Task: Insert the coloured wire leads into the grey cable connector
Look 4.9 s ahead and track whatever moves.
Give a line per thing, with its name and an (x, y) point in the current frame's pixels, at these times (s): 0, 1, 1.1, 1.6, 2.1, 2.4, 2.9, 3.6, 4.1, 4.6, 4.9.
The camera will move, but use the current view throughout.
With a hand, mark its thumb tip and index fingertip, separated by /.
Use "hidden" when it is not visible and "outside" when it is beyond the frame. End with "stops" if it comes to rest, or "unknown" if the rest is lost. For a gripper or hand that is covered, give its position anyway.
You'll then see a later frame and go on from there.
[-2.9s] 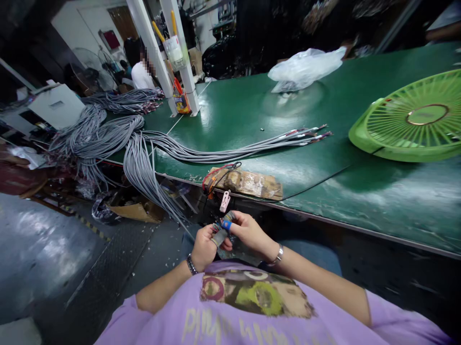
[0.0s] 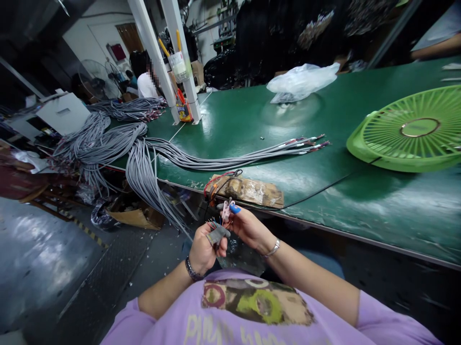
single grey cable with coloured leads: (215, 228) (216, 236) (218, 238) (214, 232) (212, 231) (214, 227) (216, 225) (212, 225) (214, 224) (213, 228) (209, 234)
left hand: (223, 228)/(225, 231) (224, 234)/(224, 240) (228, 238)/(227, 246) (224, 234)/(224, 238) (220, 233)/(222, 236) (222, 226)/(224, 229) (224, 226)/(225, 229) (219, 225)/(218, 227) (221, 222)/(221, 225) (221, 228)/(220, 230) (217, 234)/(216, 236)
right hand: (230, 205)/(224, 211) (227, 231)/(225, 234) (225, 234)/(227, 236) (223, 228)/(224, 229) (234, 214)/(235, 220) (229, 209)/(226, 216) (232, 198)/(225, 206) (230, 204)/(225, 211) (231, 200)/(224, 207) (237, 201)/(226, 209) (257, 208)/(233, 213)

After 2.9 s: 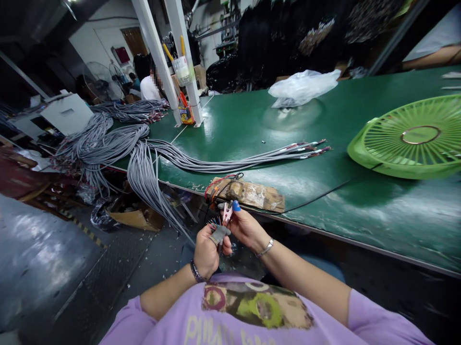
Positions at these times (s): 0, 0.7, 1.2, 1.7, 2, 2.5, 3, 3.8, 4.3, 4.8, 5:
single grey cable with coloured leads: (217, 228) (212, 228) (214, 227) (213, 231) (209, 236) (197, 250) stops
bunch of grey cables with coloured leads: (234, 164) (234, 164) (234, 164) (234, 164) (234, 164) (234, 164) (234, 164) (234, 164) (234, 165) (230, 150) (231, 164)
left hand: (225, 229)/(226, 232) (219, 228)/(219, 230) (221, 225)/(222, 228) (221, 231)/(221, 233) (217, 237)/(216, 239) (221, 248)/(219, 235) (251, 272)/(251, 259) (212, 179)/(214, 167) (214, 172)/(211, 165) (209, 157)/(208, 152) (210, 172)/(214, 163)
right hand: (233, 201)/(226, 209) (231, 207)/(226, 214) (232, 203)/(224, 210) (238, 204)/(227, 212) (257, 212)/(233, 216) (284, 227)/(242, 225) (244, 287)/(225, 253) (299, 195)/(288, 190) (303, 195)/(291, 193) stops

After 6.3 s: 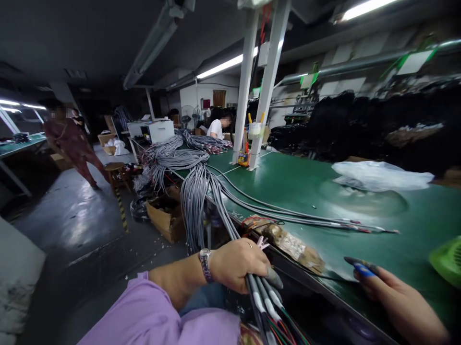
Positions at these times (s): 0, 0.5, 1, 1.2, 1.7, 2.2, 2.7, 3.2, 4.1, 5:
bunch of grey cables with coloured leads: (252, 283) (214, 249) (227, 247) (230, 247) (219, 250) (239, 259) (225, 243) (233, 261) (240, 261) (247, 275)
left hand: (269, 296)/(278, 290) (227, 261)/(234, 283) (237, 265)/(239, 280) (239, 274)/(241, 279) (227, 257)/(228, 268) (241, 285)/(235, 284) (227, 247)/(229, 257) (226, 290)/(221, 290) (225, 276)/(235, 266) (251, 308)/(259, 300)
right hand: (357, 269)/(355, 272) (345, 269)/(344, 269) (233, 258)/(234, 256) (230, 253)/(230, 261) (267, 265)/(256, 266) (240, 263)/(238, 266) (238, 266)/(237, 272) (229, 273)/(223, 276) (235, 269)/(233, 273) (245, 283)/(233, 266)

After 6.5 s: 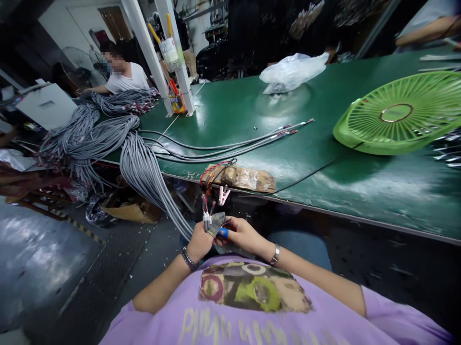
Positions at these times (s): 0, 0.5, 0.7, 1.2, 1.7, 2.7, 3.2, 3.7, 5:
bunch of grey cables with coloured leads: (209, 224) (211, 229) (204, 226) (195, 223) (201, 224) (201, 224) (197, 223) (202, 225) (202, 223)
left hand: (223, 220)/(228, 224) (227, 234)/(221, 240) (219, 225)/(218, 235) (210, 221)/(210, 230) (217, 223)/(214, 228) (215, 222)/(214, 229) (210, 219)/(209, 224) (216, 223)/(214, 233) (217, 227)/(212, 234)
right hand: (217, 231)/(215, 231) (216, 224)/(220, 225) (215, 220)/(218, 223) (274, 212)/(237, 228) (223, 231)/(219, 225) (219, 222)/(223, 225) (216, 227)/(223, 231) (215, 221)/(221, 224) (229, 202)/(229, 208)

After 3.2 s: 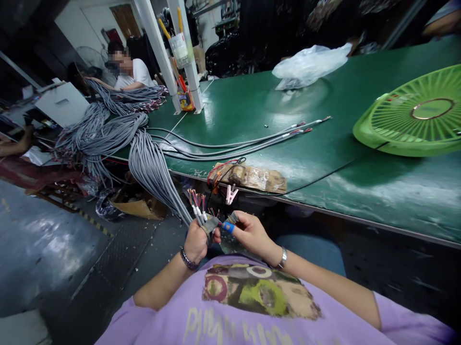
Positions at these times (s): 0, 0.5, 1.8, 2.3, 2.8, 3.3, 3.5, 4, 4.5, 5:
bunch of grey cables with coloured leads: (204, 221) (208, 224) (209, 222) (215, 220) (210, 218) (212, 205) (214, 204) (216, 208) (212, 213) (215, 208)
left hand: (217, 218)/(215, 223) (223, 223)/(221, 233) (224, 226)/(219, 233) (230, 223)/(225, 234) (225, 219)/(221, 228) (223, 209)/(221, 213) (225, 209)/(225, 213) (228, 212)/(226, 216) (226, 216)/(223, 221) (230, 210)/(225, 216)
right hand: (223, 227)/(230, 231) (223, 220)/(228, 223) (237, 202)/(237, 207) (232, 220)/(235, 220) (235, 210)/(236, 216) (236, 188)/(231, 199) (236, 186)/(228, 196) (239, 185)/(227, 194) (234, 190)/(228, 197) (236, 186)/(228, 195)

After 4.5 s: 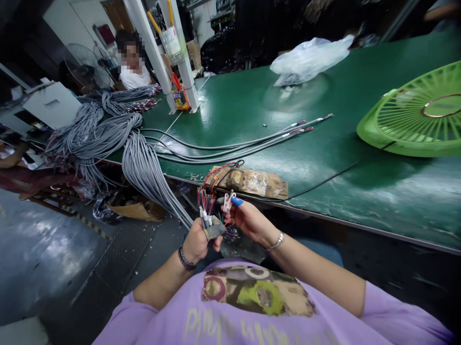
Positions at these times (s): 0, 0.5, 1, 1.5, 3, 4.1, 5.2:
bunch of grey cables with coloured leads: (208, 222) (211, 216) (207, 222) (209, 216) (206, 218) (217, 233) (204, 227)
left hand: (223, 226)/(220, 230) (227, 219)/(222, 225) (222, 225)/(217, 229) (223, 216)/(221, 223) (219, 216)/(218, 221) (236, 238)/(229, 249) (221, 223)/(219, 229)
right hand: (232, 196)/(225, 203) (234, 192)/(225, 201) (235, 192)/(227, 201) (232, 193)/(226, 199) (233, 191)/(225, 196) (225, 228)/(229, 232) (225, 227)/(230, 229)

